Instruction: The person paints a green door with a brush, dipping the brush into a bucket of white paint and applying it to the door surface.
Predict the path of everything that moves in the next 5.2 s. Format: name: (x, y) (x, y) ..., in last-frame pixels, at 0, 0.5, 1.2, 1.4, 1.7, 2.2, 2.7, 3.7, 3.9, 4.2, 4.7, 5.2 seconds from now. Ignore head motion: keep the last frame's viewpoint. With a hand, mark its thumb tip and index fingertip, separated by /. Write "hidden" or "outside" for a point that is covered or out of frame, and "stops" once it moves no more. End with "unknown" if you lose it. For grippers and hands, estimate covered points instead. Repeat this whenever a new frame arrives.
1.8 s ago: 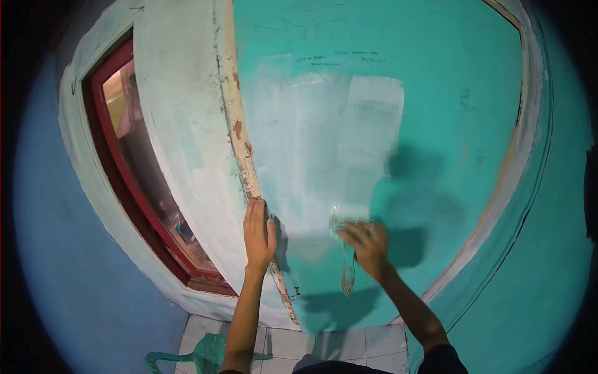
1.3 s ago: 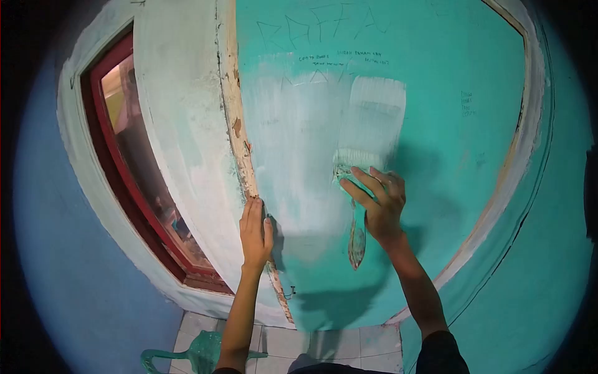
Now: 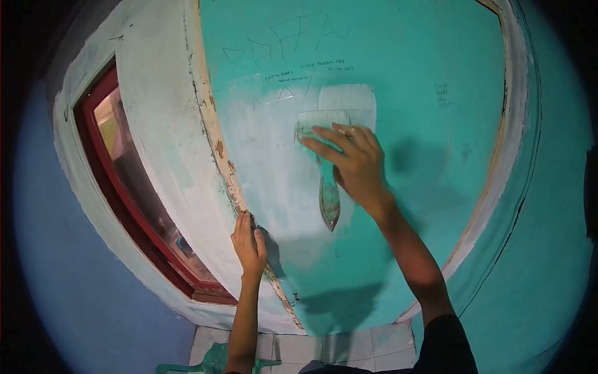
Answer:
paintbrush with green handle: (325, 159) (332, 246) (343, 235) (342, 197) (338, 270) (337, 170) (338, 282) (330, 263) (331, 287) (325, 246) (299, 248) (305, 269)
right hand: (338, 151)/(308, 140) (341, 243)/(319, 232) (349, 233)/(326, 222) (346, 189)/(324, 180) (345, 268)/(326, 261) (346, 162)/(321, 152) (345, 278)/(328, 269) (340, 255)/(319, 249) (340, 286)/(320, 279) (333, 243)/(311, 234) (308, 243)/(286, 235) (310, 270)/(289, 259)

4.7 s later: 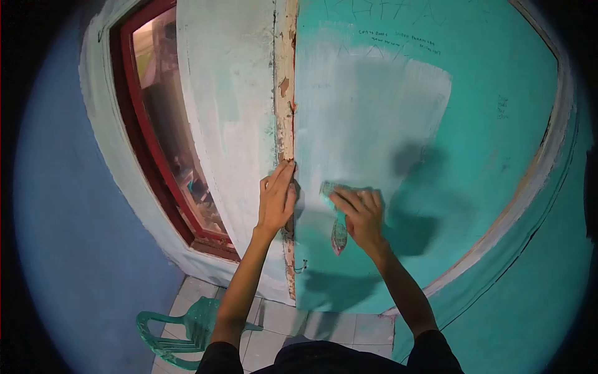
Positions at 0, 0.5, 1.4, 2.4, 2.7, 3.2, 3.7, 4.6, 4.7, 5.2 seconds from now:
paintbrush with green handle: (340, 211) (333, 235) (325, 196) (317, 188) (311, 179) (311, 164) (316, 189) (309, 243) (306, 252) (309, 243)
left hand: (290, 184)/(290, 160) (285, 188)/(288, 164) (273, 190)/(278, 162) (267, 184)/(272, 155) (265, 182)/(270, 152) (270, 187)/(275, 160) (271, 189)/(276, 162) (283, 213)/(291, 189) stops
right hand: (349, 208)/(332, 193) (337, 238)/(321, 221) (335, 193)/(317, 177) (324, 183)/(305, 164) (321, 175)/(303, 165) (322, 158)/(301, 142) (315, 179)/(307, 164) (317, 238)/(302, 225) (314, 253)/(298, 242) (317, 241)/(301, 229)

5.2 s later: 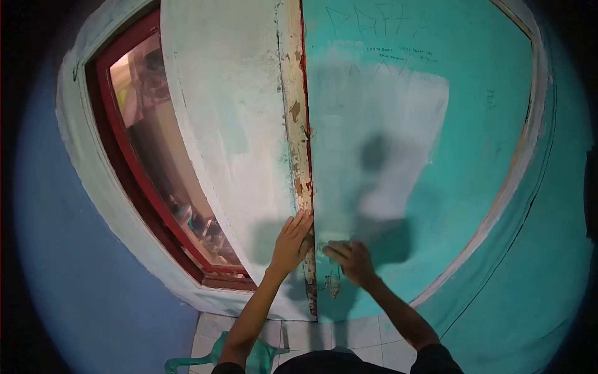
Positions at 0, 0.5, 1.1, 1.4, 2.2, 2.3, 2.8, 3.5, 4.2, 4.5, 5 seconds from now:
paintbrush with green handle: (335, 260) (351, 116) (332, 270) (342, 247) (347, 234) (344, 236) (374, 191) (365, 250) (363, 247) (360, 234) (352, 194)
left hand: (304, 238)/(312, 214) (302, 192)/(303, 162) (301, 237)/(303, 212) (303, 239)/(304, 214) (313, 251)/(312, 224) (312, 251)/(312, 225) (329, 226)/(333, 202) (333, 235)/(324, 214) (325, 247)/(316, 227) (319, 247)/(310, 224) (312, 247)/(311, 224)
right hand: (342, 256)/(325, 249) (351, 107)/(333, 89) (337, 267)/(323, 260) (345, 247)/(330, 233) (353, 233)/(338, 220) (353, 233)/(337, 222) (381, 187)/(365, 171) (373, 247)/(360, 236) (369, 245)/(356, 237) (367, 227)/(353, 222) (362, 191)/(346, 178)

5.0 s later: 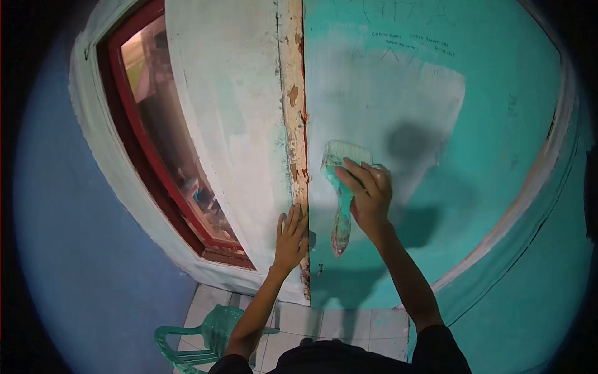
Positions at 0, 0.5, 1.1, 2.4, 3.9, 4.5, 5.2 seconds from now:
paintbrush with green handle: (345, 187) (344, 230) (378, 222) (367, 254) (375, 259) (375, 259) (396, 220)
left hand: (304, 234)/(306, 211) (300, 236)/(307, 213) (307, 246)/(309, 220) (318, 255)/(315, 229) (345, 268)/(352, 249) (342, 270)/(348, 252) (336, 254)/(348, 234)
right hand: (357, 185)/(339, 170) (352, 226)/(339, 213) (379, 225)/(367, 210) (369, 255)/(359, 246) (383, 254)/(370, 249) (379, 259)/(368, 251) (401, 216)/(391, 203)

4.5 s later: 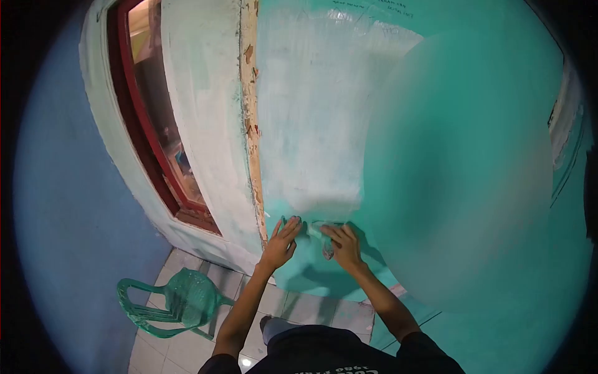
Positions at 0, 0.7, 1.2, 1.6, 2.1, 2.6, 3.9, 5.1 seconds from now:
paintbrush with green handle: (328, 236) (343, 188) (341, 121) (336, 236) (340, 255) (339, 222) outside outside
left hand: (292, 242)/(301, 223) (282, 220)/(296, 199) (278, 182)/(291, 157) (292, 238)/(304, 220) (309, 250)/(320, 233) (288, 257)/(296, 239) outside outside
right hand: (333, 237)/(321, 225) (351, 187)/(337, 167) (361, 113)/(337, 97) (345, 237)/(331, 221) (350, 249)/(337, 240) (351, 220)/(338, 207) outside outside

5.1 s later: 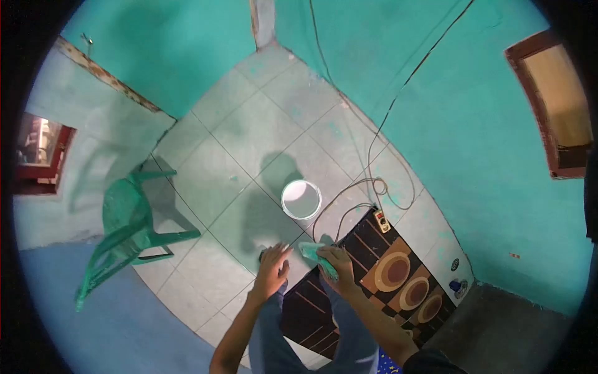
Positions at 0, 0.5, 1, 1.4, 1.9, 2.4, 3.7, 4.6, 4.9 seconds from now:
paintbrush with green handle: (319, 258) (317, 213) (308, 206) (301, 206) (297, 209) (300, 209) (309, 215) (306, 217) (304, 219)
left hand: (286, 261)/(290, 246) (286, 217)/(287, 202) (287, 209)/(283, 194) (288, 211)/(288, 195) (287, 211)/(282, 194) (287, 210)/(282, 194) (293, 213)/(297, 207) (292, 217)/(283, 196) unknown
right hand: (321, 264)/(320, 250) (317, 215)/(315, 206) (309, 206)/(307, 199) (304, 210)/(295, 202) (300, 209)/(291, 203) (305, 211)/(296, 204) (310, 218)/(301, 211) (307, 219)/(298, 212) (305, 221)/(297, 212)

